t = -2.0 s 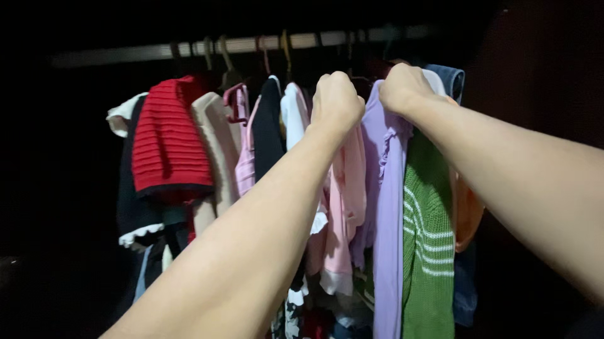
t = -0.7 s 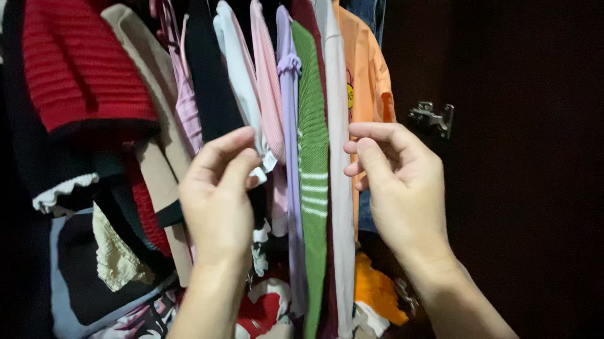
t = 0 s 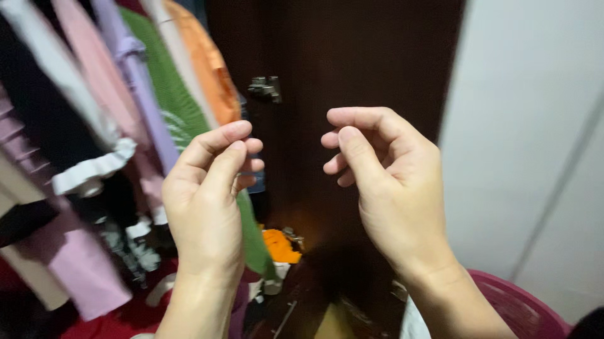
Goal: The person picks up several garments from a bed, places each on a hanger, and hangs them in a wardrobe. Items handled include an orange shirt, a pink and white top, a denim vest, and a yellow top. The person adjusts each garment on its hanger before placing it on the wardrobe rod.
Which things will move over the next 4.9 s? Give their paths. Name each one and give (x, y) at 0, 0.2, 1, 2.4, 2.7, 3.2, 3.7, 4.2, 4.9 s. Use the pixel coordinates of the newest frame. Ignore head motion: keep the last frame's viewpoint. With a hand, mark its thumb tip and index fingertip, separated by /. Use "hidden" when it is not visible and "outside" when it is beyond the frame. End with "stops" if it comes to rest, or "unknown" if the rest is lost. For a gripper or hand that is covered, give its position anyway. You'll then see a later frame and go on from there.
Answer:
left hand: (237, 141)/(245, 126) (302, 138)/(309, 124) outside unknown
right hand: (345, 130)/(332, 117) (419, 137)/(403, 123) outside unknown

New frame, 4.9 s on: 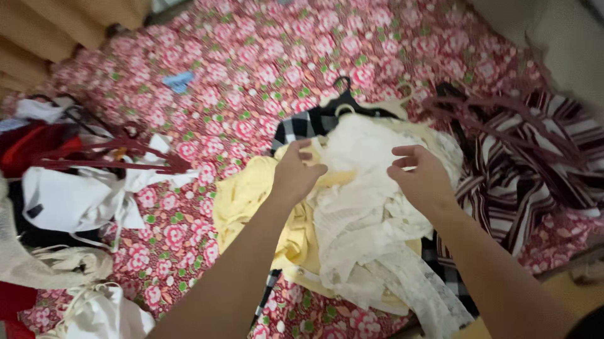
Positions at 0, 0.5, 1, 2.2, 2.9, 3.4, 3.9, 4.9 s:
white lace garment: (370, 207) (357, 184) (346, 186) (158, 278) (192, 207) stops
crumpled yellow garment with straps: (264, 212) (264, 212) (264, 212) (198, 194) (237, 154) stops
yellow buttoned top with white bow on a hanger: (311, 275) (311, 275) (311, 275) (311, 275) (311, 275) (343, 201) (345, 207) (412, 55)
left hand: (325, 170)/(308, 144) (349, 215)/(313, 170) (300, 176)/(302, 160) (74, 280)/(53, 267) (282, 162)/(278, 147) (302, 143)/(299, 128) (304, 150)/(304, 141) outside
right hand: (389, 171)/(396, 153) (356, 192)/(375, 171) (352, 202)/(373, 150) (140, 262)/(144, 241) (371, 159)/(373, 153) (377, 146)/(384, 135) (372, 153)/(372, 142) outside

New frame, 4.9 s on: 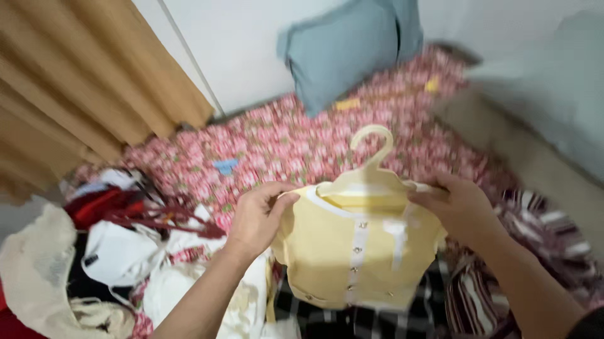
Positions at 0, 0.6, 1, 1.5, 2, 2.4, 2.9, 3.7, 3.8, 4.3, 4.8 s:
yellow buttoned top with white bow on a hanger: (359, 243) hidden hidden hidden hidden hidden hidden outside outside hidden hidden
left hand: (294, 196)/(294, 191) (155, 142)/(151, 102) (26, 81)/(57, 87) (58, 132)/(58, 113) (125, 8)/outside (126, 3)/(149, 20) outside outside outside/(18, 22) (74, 34)/(97, 41) outside
right hand: (413, 198)/(420, 189) (500, 8)/(505, 21) outside outside outside outside (428, 61)/(447, 44) (447, 44)/(464, 67) (439, 45)/(477, 48) (282, 13)/(308, 18) outside/(243, 15)

